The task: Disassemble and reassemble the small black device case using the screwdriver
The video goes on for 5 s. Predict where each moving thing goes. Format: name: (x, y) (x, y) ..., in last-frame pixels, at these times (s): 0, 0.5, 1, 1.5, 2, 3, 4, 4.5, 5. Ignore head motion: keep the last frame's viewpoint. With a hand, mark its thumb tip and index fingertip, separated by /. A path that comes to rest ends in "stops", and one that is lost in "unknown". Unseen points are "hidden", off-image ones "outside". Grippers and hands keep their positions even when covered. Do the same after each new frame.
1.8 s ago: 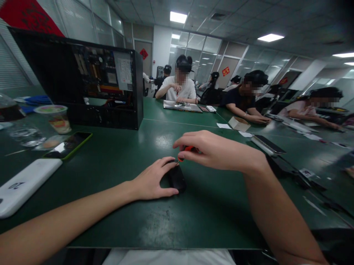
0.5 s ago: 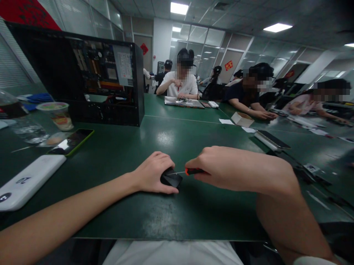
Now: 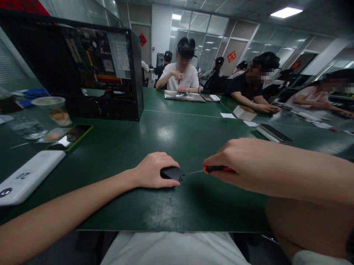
orange and black screwdriver: (210, 169) (206, 171) (205, 169) (196, 178) (203, 171) (193, 167) (196, 165) (197, 166) (190, 167)
black case base with green circuit board: (172, 177) (172, 178) (172, 178) (172, 178) (172, 175) (176, 167) (175, 163) stops
flat black case lid: (172, 172) (172, 173) (173, 173) (173, 174) (173, 170) (175, 159) (174, 156) stops
left hand: (180, 186)/(180, 170) (180, 187)/(180, 170) (180, 187)/(180, 170) (180, 189)/(179, 170) (181, 185)/(182, 168) (175, 166)/(179, 153) (175, 164)/(175, 152) stops
right hand: (214, 171)/(216, 180) (212, 171)/(209, 179) (207, 170)/(208, 177) (199, 182)/(196, 185) (200, 179)/(195, 177) (189, 171)/(187, 168) (193, 168)/(192, 165) (195, 168)/(194, 165) (186, 171)/(186, 169)

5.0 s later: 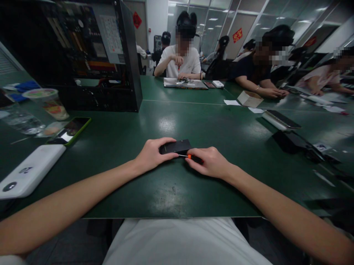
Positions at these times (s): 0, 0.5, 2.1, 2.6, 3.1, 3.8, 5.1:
orange and black screwdriver: (192, 157) (201, 136) (197, 147) stops
black case base with green circuit board: (176, 153) (175, 150) (231, 122) (263, 143) (300, 167) stops
flat black case lid: (175, 146) (162, 134) (170, 145) (179, 153) (225, 147) (288, 139) hidden
left hand: (179, 155)/(176, 143) (163, 128)/(163, 139) (168, 146)/(171, 141) (176, 154)/(178, 154) (176, 164)/(183, 164) (175, 154)/(183, 148) (175, 160)/(182, 162)
right hand: (188, 161)/(187, 158) (200, 142)/(196, 137) (232, 135)/(232, 122) unknown

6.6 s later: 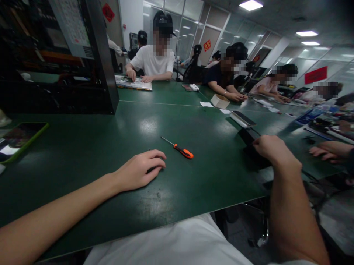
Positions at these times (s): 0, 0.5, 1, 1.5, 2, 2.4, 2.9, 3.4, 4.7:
right hand: (256, 145)/(252, 146) (264, 141)/(259, 142) (252, 146)/(252, 146) (252, 146)/(253, 145) (256, 148)/(252, 147) (249, 144)/(248, 148) (252, 129)/(254, 141) (246, 132)/(245, 143) (257, 157)/(265, 154)

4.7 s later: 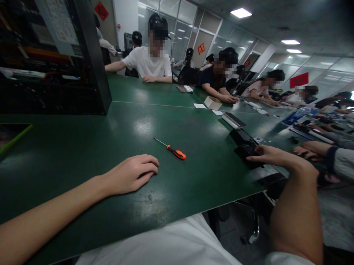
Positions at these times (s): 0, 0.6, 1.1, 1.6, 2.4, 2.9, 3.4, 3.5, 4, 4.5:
black case base with green circuit board: (248, 158) (251, 159) (251, 156) (252, 158) (260, 159) stops
flat black case lid: (249, 152) (252, 153) (253, 150) (253, 153) (261, 155) stops
closed black device case: (240, 137) (240, 137) (240, 137) (240, 137) (240, 137) (240, 136) (174, 143) (161, 154) (152, 157) (151, 156)
left hand: (152, 173)/(158, 176) (151, 172)/(158, 176) (151, 172)/(158, 175) (151, 173)/(157, 176) (152, 173)/(158, 177) (152, 174)/(158, 178) (148, 158)/(150, 139) (148, 158)/(149, 140) (149, 157)/(151, 150) (148, 157)/(151, 148)
right hand: (247, 157)/(255, 155) (253, 156)/(254, 154) (254, 154)/(253, 150) (244, 145)/(246, 146) (248, 146)/(252, 148) (238, 136)/(242, 136) (183, 147)/(185, 142) (168, 158)/(170, 153) (168, 155)/(167, 154) (170, 156)/(164, 147)

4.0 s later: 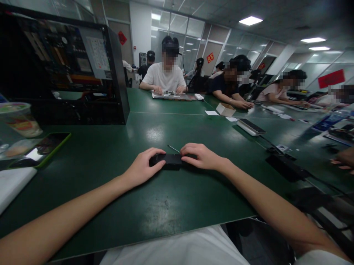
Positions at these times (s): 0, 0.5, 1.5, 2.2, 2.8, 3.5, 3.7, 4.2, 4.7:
orange and black screwdriver: (179, 152) (187, 155) (187, 155) (186, 155) (187, 155) (187, 145) (182, 155) (183, 161) (184, 161)
left hand: (164, 161)/(166, 155) (164, 162)/(166, 154) (163, 162)/(166, 153) (167, 165)/(166, 148) (172, 171)/(170, 151) (176, 176)/(167, 147) stops
right hand: (183, 160)/(181, 160) (184, 162)/(178, 153) (189, 162)/(184, 155) (186, 161)/(185, 157) (186, 161)/(185, 157) (185, 148)/(183, 148) (178, 159)/(179, 157) (176, 173)/(182, 167) (178, 172)/(183, 168)

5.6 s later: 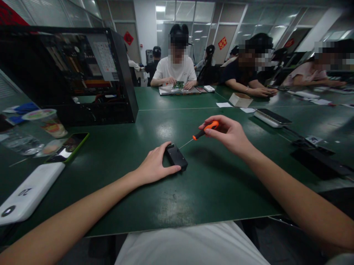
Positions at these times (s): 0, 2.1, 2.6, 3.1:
orange and black screwdriver: (199, 134) (199, 145) hidden hidden
left hand: (181, 169)/(172, 143) (185, 171)/(179, 145) stops
right hand: (204, 134)/(204, 125) (201, 145)/(204, 139) unknown

